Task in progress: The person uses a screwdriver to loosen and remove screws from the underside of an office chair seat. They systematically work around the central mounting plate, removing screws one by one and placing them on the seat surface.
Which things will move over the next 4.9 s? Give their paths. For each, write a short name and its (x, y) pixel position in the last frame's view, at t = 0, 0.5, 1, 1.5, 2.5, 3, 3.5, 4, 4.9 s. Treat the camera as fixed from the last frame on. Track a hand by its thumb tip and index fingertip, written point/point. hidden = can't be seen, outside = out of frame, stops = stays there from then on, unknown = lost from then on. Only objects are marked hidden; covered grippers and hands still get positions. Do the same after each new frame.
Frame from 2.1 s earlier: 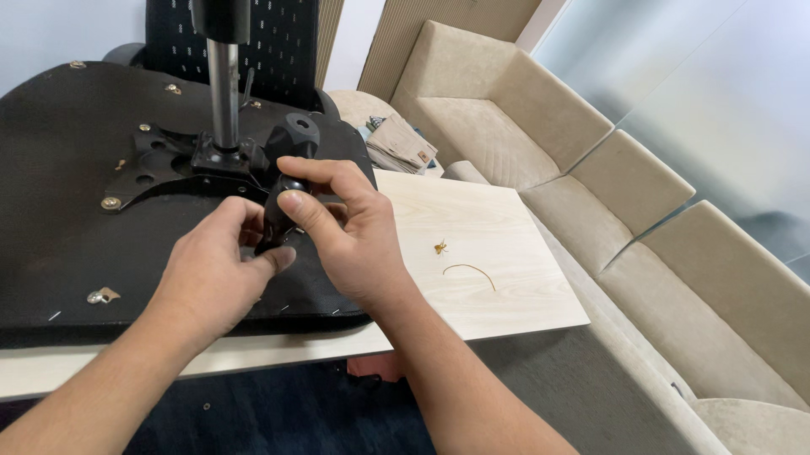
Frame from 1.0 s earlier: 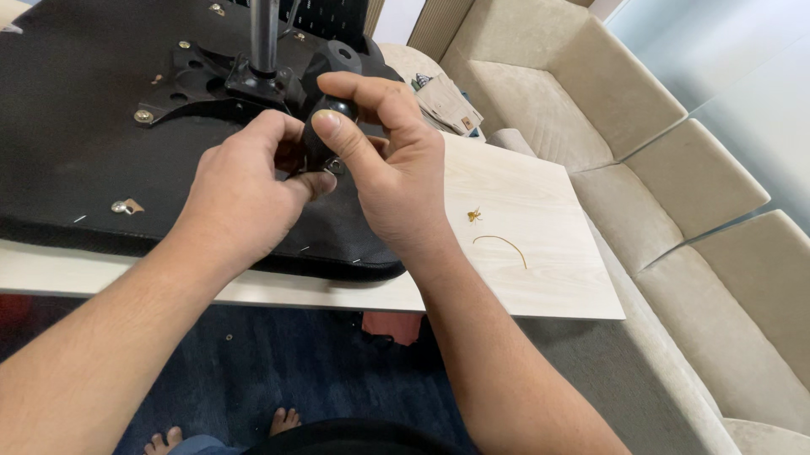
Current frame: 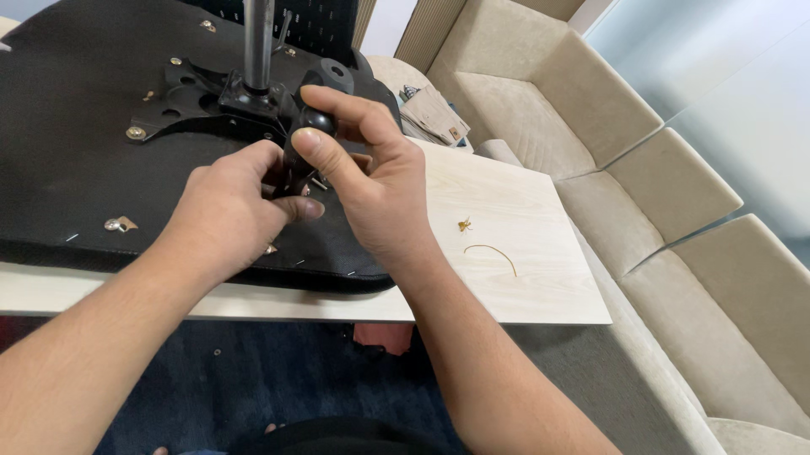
black-handled screwdriver: (301, 149) (300, 146) (289, 146) (287, 151) (306, 152) (289, 162) (281, 159) (287, 162) (293, 162)
left hand: (323, 206)/(289, 192) (306, 201)/(285, 175) (287, 197)/(283, 163) (299, 201)/(282, 178) (308, 201)/(300, 184) (300, 203)/(300, 181) (301, 211)/(280, 176) (302, 217)/(271, 191) (291, 204)/(298, 184)
right hand: (304, 138)/(305, 100) (303, 135)/(296, 91) (303, 135)/(292, 94) (291, 145)/(285, 100) (314, 142)/(314, 102) (295, 142)/(297, 113) (280, 140)/(282, 103) (274, 151)/(280, 111) (299, 144)/(296, 109)

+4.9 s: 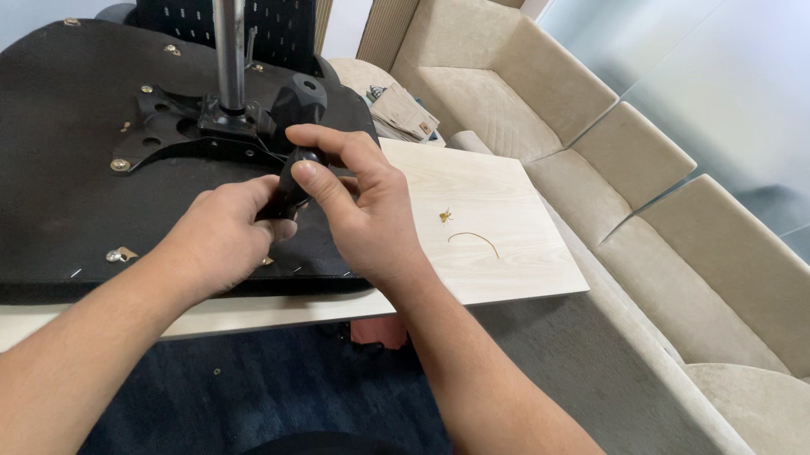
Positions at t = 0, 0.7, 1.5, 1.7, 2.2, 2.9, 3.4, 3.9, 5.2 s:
left hand: (292, 223)/(296, 203) (303, 234)/(275, 207) (304, 232)/(279, 210) (305, 223)/(299, 199) (314, 229)/(277, 209) (307, 230)/(288, 202) (308, 233)/(276, 212) (293, 239)/(266, 218) (304, 235)/(290, 211)
right hand: (298, 169)/(292, 136) (294, 165)/(278, 129) (304, 173)/(308, 131) (306, 169)/(309, 130) (289, 177)/(294, 130) (293, 175)/(285, 131) (293, 181)/(282, 145) (290, 184)/(287, 149) (291, 172)/(301, 136)

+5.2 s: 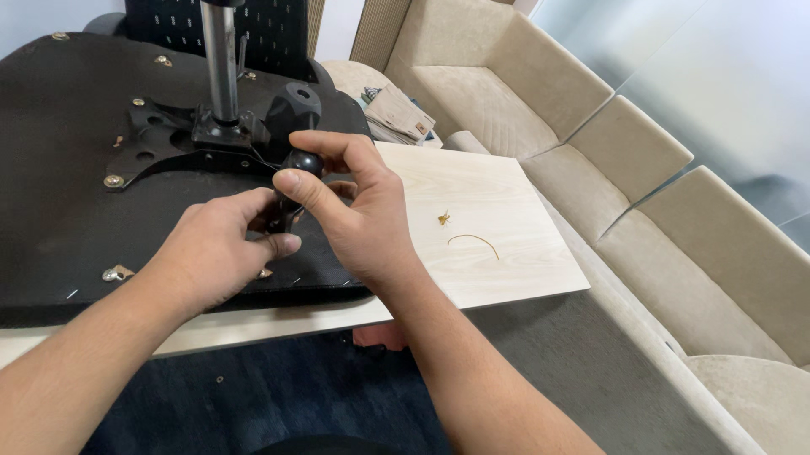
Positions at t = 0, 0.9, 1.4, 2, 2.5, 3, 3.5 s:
left hand: (301, 242)/(285, 217) (300, 240)/(285, 214) (304, 237)/(288, 212) (301, 234)/(284, 217) (301, 235)/(279, 217) (303, 232)/(278, 210) (302, 240)/(264, 220)
right hand: (284, 179)/(293, 143) (302, 169)/(289, 139) (293, 175)/(290, 154) (284, 177)/(278, 138) (280, 184)/(280, 143) (275, 188)/(279, 139) (289, 184)/(284, 136)

